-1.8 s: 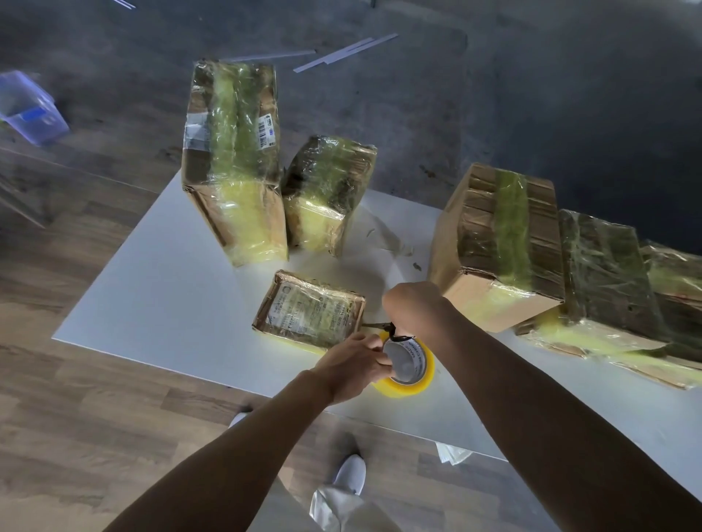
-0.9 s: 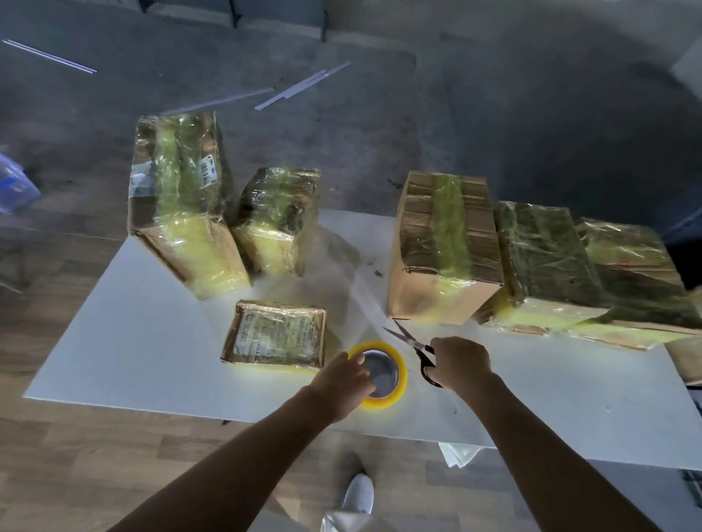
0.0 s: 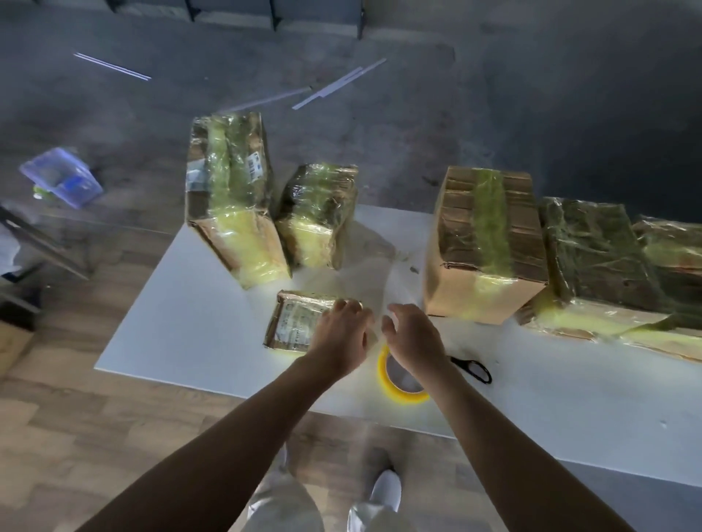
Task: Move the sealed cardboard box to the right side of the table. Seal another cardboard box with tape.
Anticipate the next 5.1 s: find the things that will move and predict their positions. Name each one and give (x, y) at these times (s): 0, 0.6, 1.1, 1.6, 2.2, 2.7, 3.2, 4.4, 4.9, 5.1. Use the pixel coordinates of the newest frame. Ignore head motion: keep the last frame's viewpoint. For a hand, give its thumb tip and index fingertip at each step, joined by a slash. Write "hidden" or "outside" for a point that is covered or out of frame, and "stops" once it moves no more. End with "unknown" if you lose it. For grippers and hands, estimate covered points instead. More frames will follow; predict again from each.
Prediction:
small flat cardboard box with label: (310, 324) (321, 327) (339, 284) (359, 248) (373, 207) (391, 239) (393, 241) (394, 247) stops
medium crumpled taped cardboard box: (318, 214) (318, 214) (318, 214) (318, 214) (318, 214) (318, 214) (318, 214) (313, 235) (324, 220) (332, 227)
left hand: (362, 325)/(369, 318) (281, 317)/(280, 310) (300, 257)/(298, 229) (351, 263)/(341, 239) (352, 219)/(349, 207) (385, 241)/(375, 251) (376, 262)/(387, 255) (262, 255)/(266, 260) (297, 233)/(283, 220) (300, 238)/(285, 227)
right hand: (386, 315)/(390, 307) (348, 308)/(360, 324) (351, 291)/(360, 277) (365, 229)/(377, 218) (383, 211)/(393, 214) (393, 239)/(417, 230) (376, 246)/(391, 228) (334, 242)/(336, 251) (306, 237)/(338, 221) (314, 239)/(362, 225)

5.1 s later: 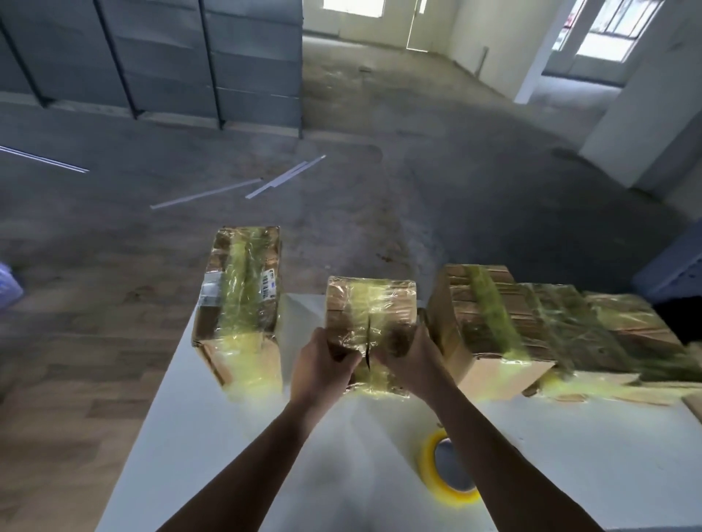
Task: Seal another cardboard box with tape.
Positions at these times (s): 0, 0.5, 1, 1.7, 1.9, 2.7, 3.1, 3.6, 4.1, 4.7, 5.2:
medium crumpled taped cardboard box: (371, 332) (389, 366) (375, 409) (352, 413) (353, 417) (363, 402) (372, 415) stops
yellow tape roll: (453, 466) (453, 466) (453, 466) (453, 466) (453, 466) (453, 466) (453, 466) (450, 460) (455, 390) (413, 359) (388, 361)
left hand: (357, 351)/(339, 341) (402, 380)/(324, 323) (377, 413)/(321, 383) (346, 404)/(303, 388) (345, 403)/(293, 396) (342, 418)/(303, 402) (439, 423)/(447, 426) (450, 455)/(462, 457) (419, 387)/(434, 398) (379, 357)/(380, 363) (348, 358)/(349, 360)
right hand: (369, 350)/(403, 329) (395, 378)/(416, 355) (383, 408)/(397, 345) (354, 403)/(362, 367) (351, 401)/(362, 354) (396, 375)/(391, 371) (461, 406)/(461, 407) (468, 448)/(476, 435) (482, 393)/(492, 370) (438, 375)/(444, 337) (409, 371)/(414, 335)

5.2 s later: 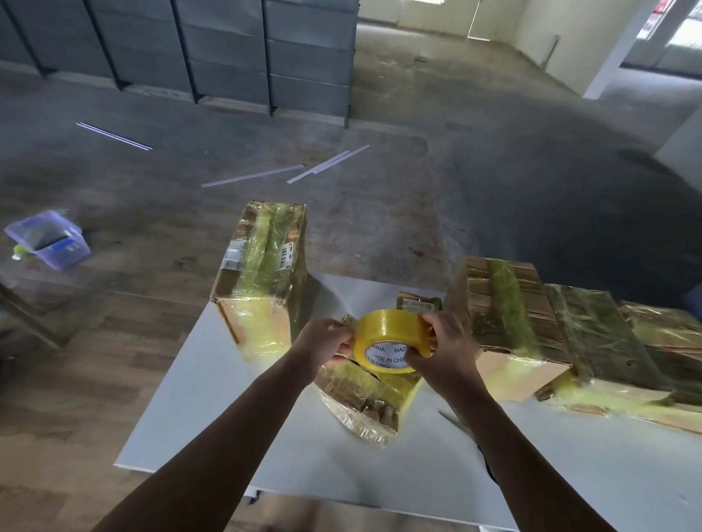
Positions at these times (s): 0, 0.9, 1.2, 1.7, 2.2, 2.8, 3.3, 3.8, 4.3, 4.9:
yellow tape roll: (392, 341) (382, 338) (383, 340) (382, 345) (388, 343) (392, 371) (394, 381) (391, 385) (387, 387) (376, 377)
left hand: (351, 331)/(352, 334) (342, 343)/(349, 348) (340, 341)/(346, 344) (342, 339)/(346, 339) (345, 338)/(336, 333) (316, 339)/(310, 345) (300, 346)/(293, 354) (305, 358)/(299, 365) (330, 375)/(325, 392) (313, 353)/(314, 365)
right hand: (408, 351)/(418, 318) (398, 347)/(407, 311) (398, 353)/(406, 317) (388, 356)/(397, 325) (389, 352)/(395, 319) (381, 375)/(377, 341) (359, 372)/(354, 342) (351, 371)/(345, 343) (349, 378)/(348, 348) (347, 373)/(343, 336)

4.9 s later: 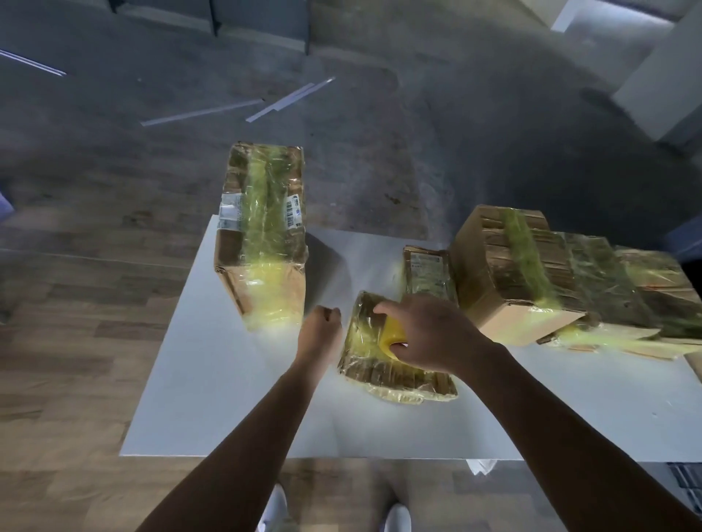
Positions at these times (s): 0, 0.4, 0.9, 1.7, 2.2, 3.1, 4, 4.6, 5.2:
yellow tape roll: (408, 340) (429, 339) (466, 348) (501, 361) (498, 358) (511, 368) (480, 376) (493, 380) (439, 333)
left hand: (331, 318)/(334, 330) (348, 325)/(347, 325) (365, 316)/(350, 327) (387, 333)/(348, 316) (420, 337)/(391, 316) (441, 345)/(410, 331) (459, 357)/(427, 328) (450, 357)/(435, 332) (371, 330)/(358, 334)
right hand: (384, 340)/(374, 300) (424, 357)/(430, 306) (456, 353)/(447, 307) (505, 371)/(477, 312) (498, 365)/(485, 307) (516, 368)/(490, 327) (484, 385)/(474, 343) (501, 390)/(487, 344) (449, 340)/(451, 289)

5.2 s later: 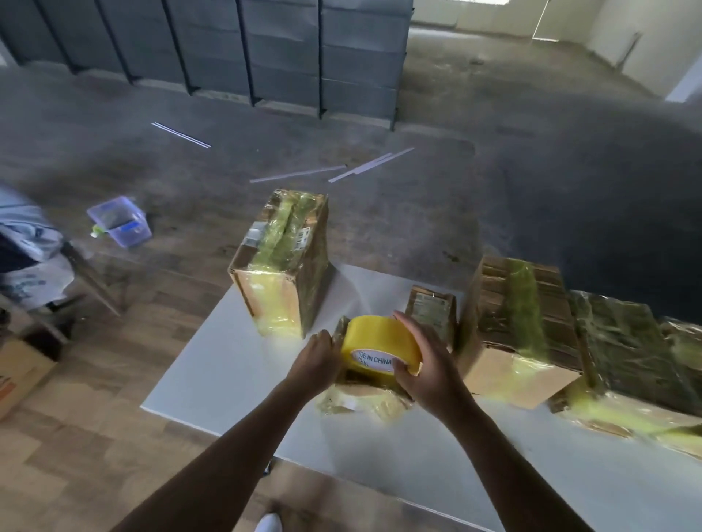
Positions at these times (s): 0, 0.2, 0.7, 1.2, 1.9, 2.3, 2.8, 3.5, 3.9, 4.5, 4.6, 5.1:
medium crumpled taped cardboard box: (367, 378) (363, 377) (362, 365) (363, 370) (372, 365) (370, 364) (360, 359) (359, 364) (342, 358) (337, 363) stops
yellow tape roll: (381, 346) (377, 336) (404, 342) (410, 342) (471, 381) (454, 406) (434, 402) (388, 347) (366, 336) (366, 340) (371, 339) (372, 336)
left hand: (336, 340)/(330, 345) (334, 334)/(330, 342) (347, 326)/(329, 320) (365, 333)/(351, 326) (397, 353)/(365, 327) (428, 366)/(394, 342) (415, 366)/(389, 337) (343, 321)/(337, 331) (299, 326)/(305, 323) (306, 334)/(293, 348) (310, 336)/(296, 348) (308, 349)/(306, 342)
right hand: (393, 356)/(395, 307) (385, 342)/(394, 298) (422, 345)/(408, 294) (429, 346)/(416, 296) (469, 378)/(450, 333) (454, 399)/(441, 359) (441, 402)/(424, 359) (396, 351)/(380, 297) (375, 346)/(373, 302) (382, 346)/(383, 317) (387, 343)/(385, 312) (393, 343)/(391, 322)

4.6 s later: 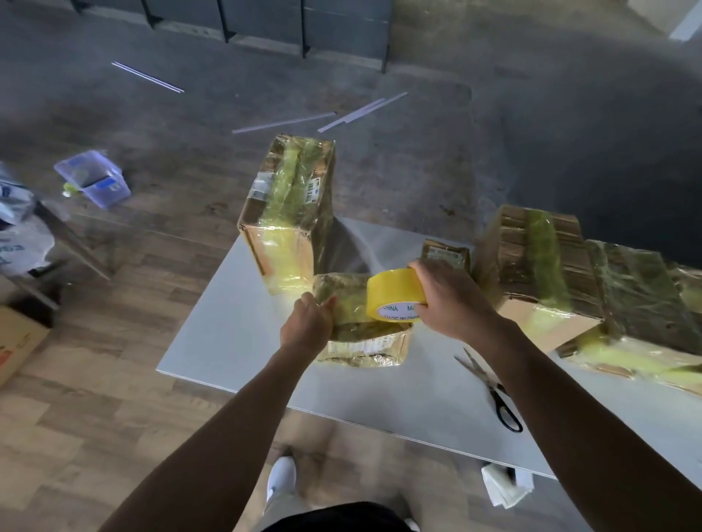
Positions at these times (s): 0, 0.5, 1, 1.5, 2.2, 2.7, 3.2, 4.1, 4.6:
yellow tape roll: (397, 295) (397, 291) (431, 295) (453, 300) (423, 329) (417, 346) (421, 354) (399, 289) (420, 293)
left hand: (330, 294)/(314, 306) (327, 307)/(326, 299) (357, 295)/(350, 285) (370, 295)/(354, 278) (400, 309)/(368, 278) (396, 318)/(362, 291) (396, 322)/(366, 293) (342, 294)/(328, 305) (339, 297)/(345, 288)
right hand: (414, 298)/(412, 266) (419, 298)/(417, 277) (454, 290)/(444, 264) (456, 323)/(467, 291) (426, 336)/(429, 305) (427, 358)/(416, 321) (415, 358)/(416, 320) (419, 289)/(419, 255) (432, 289)/(416, 240)

